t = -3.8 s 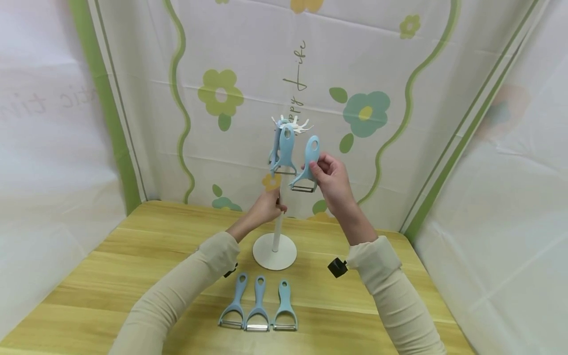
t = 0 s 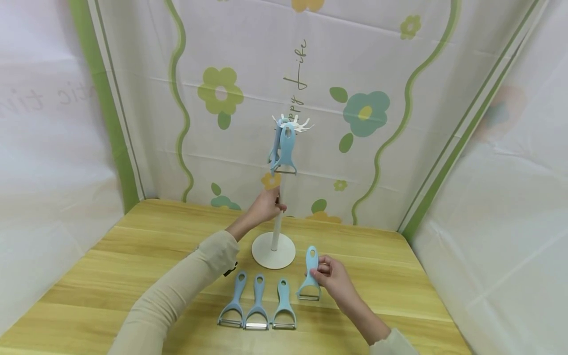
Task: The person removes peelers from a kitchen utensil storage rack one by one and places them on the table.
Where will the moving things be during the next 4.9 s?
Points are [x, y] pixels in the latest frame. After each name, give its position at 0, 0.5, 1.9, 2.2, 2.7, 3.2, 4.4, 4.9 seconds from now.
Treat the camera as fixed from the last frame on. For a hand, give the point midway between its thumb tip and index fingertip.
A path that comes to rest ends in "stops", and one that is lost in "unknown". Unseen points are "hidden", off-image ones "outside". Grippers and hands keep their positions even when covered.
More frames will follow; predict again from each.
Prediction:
light blue peeler: [311, 275] [310, 289] [310, 305] stops
right hand: [311, 271] [311, 284] [311, 301] [310, 303] [316, 294] [319, 284] [321, 243] [319, 215]

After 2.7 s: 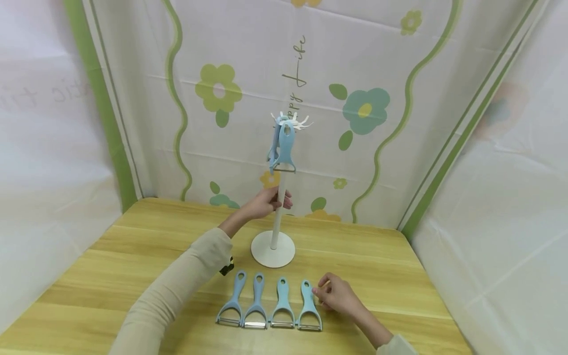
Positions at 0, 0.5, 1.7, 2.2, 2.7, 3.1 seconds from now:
light blue peeler: [286, 148] [286, 148] [286, 148] [286, 148] [286, 148] [312, 152]
right hand: [315, 293] [319, 283] [320, 242] [319, 214] [320, 163] [309, 149]

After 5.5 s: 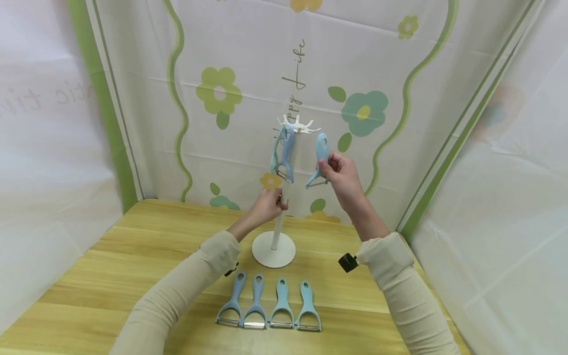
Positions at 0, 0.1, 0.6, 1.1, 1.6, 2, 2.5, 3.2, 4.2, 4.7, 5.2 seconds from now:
light blue peeler: [321, 162] [322, 164] [322, 181] [323, 194] [326, 207] [326, 219] [327, 238] [329, 266] [336, 299] [334, 304] [332, 307]
right hand: [318, 162] [319, 165] [320, 183] [321, 196] [325, 209] [325, 221] [326, 240] [328, 268] [338, 299] [336, 302] [335, 305]

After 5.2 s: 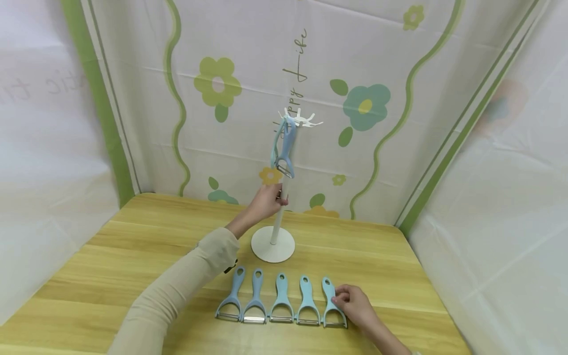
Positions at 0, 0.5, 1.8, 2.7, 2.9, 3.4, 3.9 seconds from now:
right hand: [334, 301] [334, 295] [333, 269] [318, 209] [315, 199] [308, 171] [296, 151]

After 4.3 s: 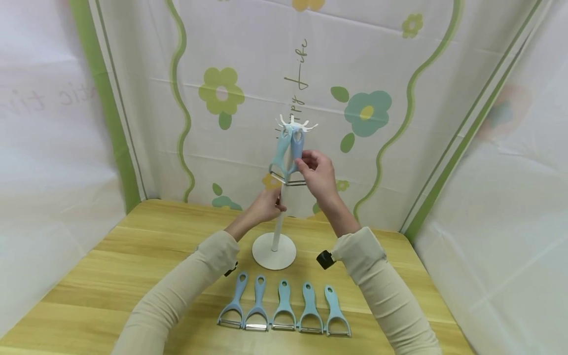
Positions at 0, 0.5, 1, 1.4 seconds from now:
periwinkle blue peeler: [296, 158] [302, 155] [306, 153] [309, 159]

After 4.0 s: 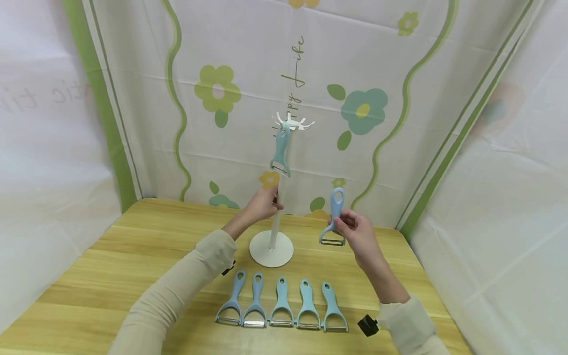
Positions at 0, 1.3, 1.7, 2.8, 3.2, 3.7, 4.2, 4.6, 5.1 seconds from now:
periwinkle blue peeler: [335, 218] [348, 255] [351, 269] [356, 288] [356, 291] [355, 299] [354, 304] stops
right hand: [333, 220] [347, 257] [351, 269] [357, 288] [358, 291] [356, 299] [355, 302] [355, 302] [358, 294]

